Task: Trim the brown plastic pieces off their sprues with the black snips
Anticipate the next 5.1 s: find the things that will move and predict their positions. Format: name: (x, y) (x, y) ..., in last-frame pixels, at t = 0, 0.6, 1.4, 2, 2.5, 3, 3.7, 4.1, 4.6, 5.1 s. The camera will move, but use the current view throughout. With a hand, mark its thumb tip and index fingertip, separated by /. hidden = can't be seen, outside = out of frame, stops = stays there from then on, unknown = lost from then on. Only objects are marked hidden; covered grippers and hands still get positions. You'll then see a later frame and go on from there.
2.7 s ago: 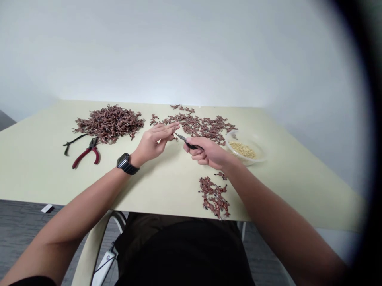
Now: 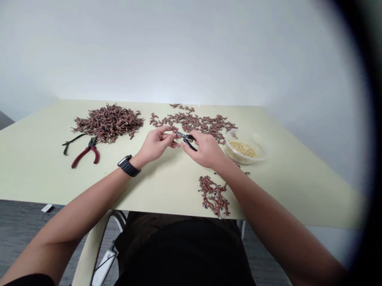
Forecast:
black-handled snips: (187, 139) (187, 138) (185, 141) (188, 138) (188, 138) (186, 138) (187, 142) (187, 143) (186, 145) (185, 148)
small brown plastic piece: (175, 133) (176, 133) (173, 130) (174, 131) (174, 132) (171, 127) (173, 138) (170, 142) (169, 144) (168, 146)
left hand: (179, 134)/(179, 131) (180, 136)/(179, 131) (173, 137)/(177, 126) (175, 134)/(178, 137) (177, 135)/(180, 139) (172, 133)/(177, 129) (174, 139)/(177, 142) (171, 142)/(170, 143) (169, 144)/(174, 147) (168, 145)/(173, 149)
right hand: (185, 144)/(191, 144) (185, 143)/(193, 144) (183, 137)/(189, 149) (186, 143)/(191, 143) (185, 143)/(191, 144) (186, 136)/(191, 145) (185, 148)/(187, 144) (186, 150)/(187, 147) (185, 152)/(187, 149) (185, 154)/(187, 151)

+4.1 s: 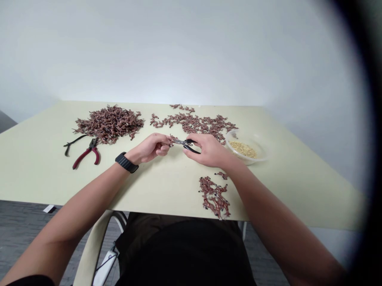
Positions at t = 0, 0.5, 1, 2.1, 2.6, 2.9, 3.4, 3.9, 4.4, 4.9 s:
black-handled snips: (187, 144) (186, 146) (185, 148) (186, 145) (185, 141) (187, 138) (186, 139) (186, 142) (195, 144) (195, 144)
small brown plastic piece: (171, 142) (169, 144) (168, 147) (174, 134) (168, 130) (173, 130) (173, 131) (173, 136) (98, 107) hidden
left hand: (171, 143)/(171, 144) (169, 145)/(174, 147) (168, 146)/(173, 150) (176, 139)/(177, 126) (170, 134)/(174, 124) (173, 133)/(178, 132) (174, 134)/(179, 130) (175, 135)/(175, 128) (104, 109)/(102, 107) unknown
right hand: (186, 151)/(187, 147) (185, 153)/(187, 150) (185, 155)/(187, 152) (181, 139)/(185, 148) (184, 136)/(185, 149) (183, 142)/(187, 142) (183, 143)/(187, 143) (181, 145)/(187, 149) (192, 146)/(198, 140) (186, 147)/(195, 137)

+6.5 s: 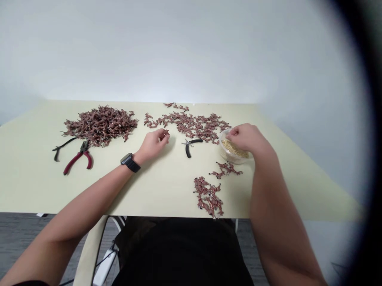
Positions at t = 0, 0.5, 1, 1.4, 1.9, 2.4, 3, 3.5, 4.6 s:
small brown plastic piece: (165, 135) (170, 145) (169, 147) (168, 147) (174, 145) stops
left hand: (169, 136)/(169, 139) (183, 147)/(182, 148) (181, 149)/(180, 152) (180, 150)/(176, 151) (180, 148)/(180, 151) (181, 149)/(183, 153) (178, 151)/(176, 158) stops
right hand: (229, 137)/(231, 140) (181, 147)/(185, 153) (180, 151)/(183, 156) (177, 152)/(182, 155) (180, 145)/(183, 147) (180, 145)/(180, 147) (180, 146)/(181, 148) stops

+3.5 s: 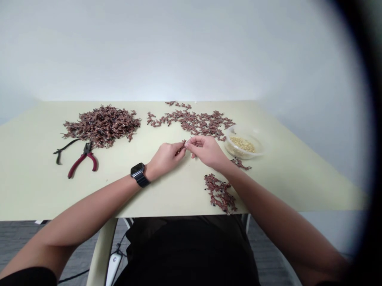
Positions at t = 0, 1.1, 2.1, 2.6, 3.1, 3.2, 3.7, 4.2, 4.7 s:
left hand: (186, 150)/(182, 157) (187, 150)/(183, 159) (187, 150)/(187, 151) (187, 147)/(186, 150) (188, 142)/(188, 148) (187, 141)/(189, 146) (186, 142)/(192, 146) (182, 140)/(184, 141) (189, 142)/(191, 146)
right hand: (186, 145)/(187, 148) (186, 145)/(189, 148) (193, 140)/(192, 135) (238, 141)/(235, 140) (236, 124)/(234, 126) (220, 129)/(219, 131) (194, 142)/(192, 143) (192, 144)/(184, 144) (193, 139)/(193, 141)

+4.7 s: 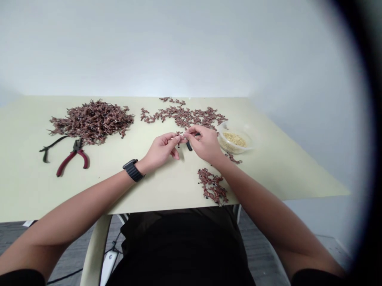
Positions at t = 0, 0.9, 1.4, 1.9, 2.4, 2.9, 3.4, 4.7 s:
left hand: (183, 137)/(184, 141) (184, 139)/(189, 140) (184, 139)/(188, 140) (185, 141)/(189, 138) (183, 143)/(186, 134) (183, 137)/(182, 140) (185, 140)/(185, 142) (180, 143)/(183, 133)

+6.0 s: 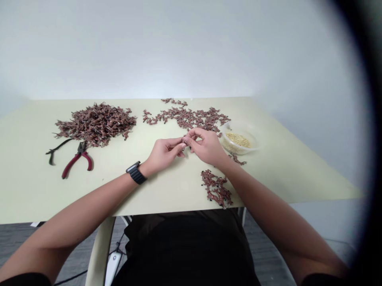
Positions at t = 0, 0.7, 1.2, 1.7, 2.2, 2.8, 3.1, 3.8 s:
left hand: (188, 145)/(191, 142) (186, 145)/(190, 140) (186, 147)/(189, 138) (183, 149)/(190, 138) (186, 147)/(188, 138) (182, 147)/(188, 138) (186, 150)/(190, 142) (179, 146)/(187, 137)
right hand: (186, 139)/(187, 141) (186, 139)/(188, 141) (186, 139)/(189, 144) (187, 141)/(191, 144) (189, 142)/(189, 148) (188, 142)/(191, 150) (189, 145)/(196, 153) (188, 143)/(191, 149)

